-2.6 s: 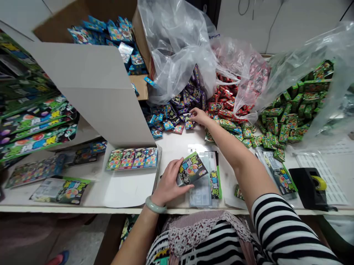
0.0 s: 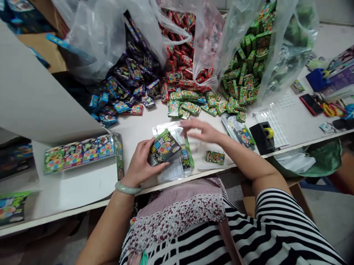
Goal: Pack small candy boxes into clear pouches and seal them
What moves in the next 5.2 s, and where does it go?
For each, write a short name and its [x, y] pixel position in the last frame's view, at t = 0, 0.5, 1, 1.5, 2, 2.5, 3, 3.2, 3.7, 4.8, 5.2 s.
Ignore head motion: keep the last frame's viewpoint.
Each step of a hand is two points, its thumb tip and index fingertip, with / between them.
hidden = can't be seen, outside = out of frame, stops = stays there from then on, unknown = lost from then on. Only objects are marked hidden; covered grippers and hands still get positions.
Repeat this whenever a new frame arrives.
printed clear candy pouch: [164, 149] [156, 148] [157, 150] [158, 150] [158, 150] [166, 153] [166, 155] [168, 156] [170, 159] [171, 177] [169, 178]
blue candy box: [201, 100] [211, 100] [205, 123] [203, 129] [202, 128] [191, 132] [189, 138] [187, 149] [173, 140] [166, 160] [164, 160]
left hand: [167, 162]/[157, 137] [161, 160]/[147, 136] [164, 164]/[149, 138] [163, 163]/[150, 139] [164, 164]/[151, 139] [169, 167]/[156, 140] [168, 170]/[158, 143] [169, 171]/[161, 145] [172, 162]/[154, 146] [159, 169]/[155, 161] [156, 165]/[156, 162]
right hand: [185, 133]/[177, 125] [206, 102]/[207, 102] [208, 120]/[208, 117] [215, 122]/[209, 120] [201, 134]/[201, 123] [195, 146]/[184, 126] [193, 150]/[178, 134] [192, 160]/[175, 148] [183, 151]/[177, 139] [177, 156]/[174, 154] [173, 160]/[175, 156]

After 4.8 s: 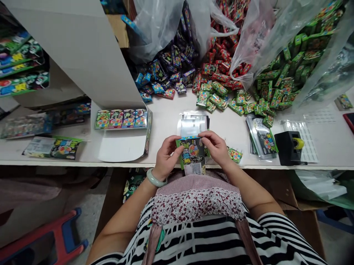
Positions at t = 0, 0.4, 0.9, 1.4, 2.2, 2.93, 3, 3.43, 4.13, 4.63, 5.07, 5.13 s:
printed clear candy pouch: [192, 155] [191, 153] [189, 154] [196, 154] [199, 149] [193, 152] [193, 151] [191, 153] [111, 118] [117, 111] stops
printed clear candy pouch: [192, 131] [192, 131] [192, 131] [192, 131] [192, 131] [192, 131] [192, 131] [192, 131] [192, 131] [187, 137] [189, 131] [192, 133]
left hand: [183, 145]/[181, 137] [184, 139]/[183, 136] [183, 138]/[182, 142] [187, 142]/[189, 140] [185, 136]/[184, 135] [188, 137]/[187, 139] [190, 138]/[187, 138] [192, 141]/[186, 133] [123, 126]/[125, 113] [155, 131]/[146, 114] [185, 136]/[185, 129] [192, 138]/[194, 131]
right hand: [202, 137]/[199, 135] [198, 139]/[200, 137] [194, 138]/[199, 139] [197, 141]/[198, 143] [232, 137]/[233, 138] [193, 134]/[195, 135] [193, 133]/[194, 134] [191, 135]/[192, 134] [200, 122]/[198, 118] [191, 133]/[186, 118] [193, 126]/[194, 117] [195, 127]/[195, 118]

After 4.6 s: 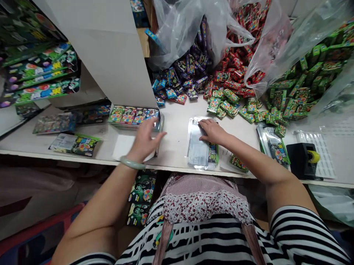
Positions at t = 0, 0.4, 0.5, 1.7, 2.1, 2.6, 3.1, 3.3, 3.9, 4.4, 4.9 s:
printed clear candy pouch: [199, 144] [202, 141] [205, 143] [208, 142] [197, 144] [202, 133] [205, 125] [201, 129] [203, 156] [205, 163] [206, 169]
left hand: [168, 135]/[160, 119] [196, 142]/[197, 136] [203, 146]/[206, 138] [196, 145]/[205, 135] [193, 133]/[192, 135] [193, 133]/[196, 125] [189, 125]/[188, 119] [192, 126]/[190, 124] [196, 142]/[187, 122] [189, 142]/[190, 139] [196, 144]/[195, 143]
right hand: [200, 139]/[197, 124] [205, 134]/[205, 125] [207, 135]/[207, 126] [219, 140]/[219, 138] [220, 137]/[218, 129] [207, 132]/[203, 132] [206, 134]/[207, 124] [203, 135]/[206, 134] [214, 145]/[220, 127] [212, 147]/[212, 139] [211, 148]/[215, 146]

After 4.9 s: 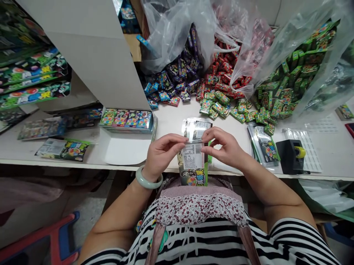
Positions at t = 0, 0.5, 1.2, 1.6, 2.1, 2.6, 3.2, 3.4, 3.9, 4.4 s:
printed clear candy pouch: [193, 163] [189, 165] [194, 163] [187, 153] [194, 162] [192, 164] [190, 163] [194, 163] [181, 138] hidden
green candy box: hidden hidden hidden hidden hidden hidden [266, 130] [266, 130] [273, 121] [260, 123]
left hand: [186, 143]/[185, 142] [181, 147]/[183, 149] [189, 146]/[188, 144] [176, 138]/[173, 135] [186, 143]/[185, 142] [186, 145]/[186, 146] [191, 145]/[186, 142] [190, 147]/[191, 138] [171, 139]/[165, 130] unknown
right hand: [201, 146]/[204, 144] [197, 150]/[200, 148] [200, 149]/[199, 146] [229, 141]/[227, 140] [226, 142]/[227, 143] [190, 141]/[192, 143] [189, 141]/[190, 139] [188, 142]/[188, 140] [269, 125]/[274, 125] [258, 127]/[257, 123]

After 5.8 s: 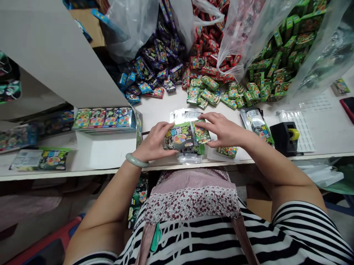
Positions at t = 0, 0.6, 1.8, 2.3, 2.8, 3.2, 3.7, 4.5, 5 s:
printed clear candy pouch: [177, 138] [179, 141] [166, 129] [174, 132] [181, 133] [182, 140] [179, 133] [166, 130] [163, 132]
green candy box: [201, 132] [199, 140] hidden hidden hidden hidden hidden hidden hidden
red candy box: hidden hidden [195, 90] [219, 118] [210, 125] [203, 135] [193, 127] hidden hidden
purple candy box: hidden hidden hidden [170, 85] [170, 85] [170, 85] [170, 85] [166, 82] [207, 104]
left hand: [177, 151]/[175, 123] [180, 152]/[178, 125] [170, 142]/[158, 116] [177, 145]/[169, 119] [182, 147]/[177, 120] [182, 153]/[181, 125] [184, 148]/[177, 120] [172, 146]/[157, 117] [169, 146]/[157, 119]
right hand: [207, 142]/[193, 125] [202, 149]/[191, 129] [198, 87]/[196, 80] [219, 121]/[218, 111] [213, 136]/[204, 117] [207, 142]/[193, 131] [194, 141]/[188, 120] [167, 89]/[168, 76] [209, 105]/[207, 99]

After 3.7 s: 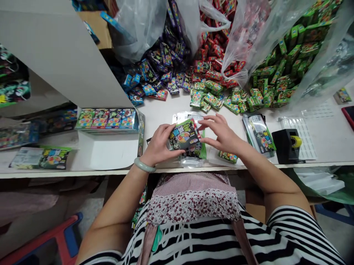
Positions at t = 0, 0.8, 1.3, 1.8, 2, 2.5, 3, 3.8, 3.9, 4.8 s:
printed clear candy pouch: [182, 136] [169, 134] [166, 136] [177, 136] [182, 137] [185, 138] [187, 139] [163, 141] [163, 140] [180, 135]
purple candy box: [173, 88] [170, 85] [210, 108] [224, 124] [224, 124] [206, 131] [201, 133] hidden hidden hidden
blue candy box: [149, 90] [149, 90] [149, 90] [149, 90] [149, 90] [149, 90] [149, 90] [146, 86] [161, 82] [221, 121]
left hand: [186, 152]/[180, 124] [174, 150]/[161, 120] [171, 149]/[161, 122] [180, 150]/[173, 123] [184, 151]/[178, 124] [186, 154]/[182, 125] [188, 155]/[183, 127] [170, 157]/[155, 126] [170, 156]/[154, 126] [183, 150]/[176, 123]
right hand: [196, 145]/[192, 124] [170, 92]/[172, 79] [212, 109]/[211, 103] [227, 129]/[224, 115] [223, 133]/[219, 118] [205, 146]/[198, 128] [199, 150]/[194, 126] [150, 91]/[150, 89] [160, 87]/[162, 90] [219, 125]/[227, 117]

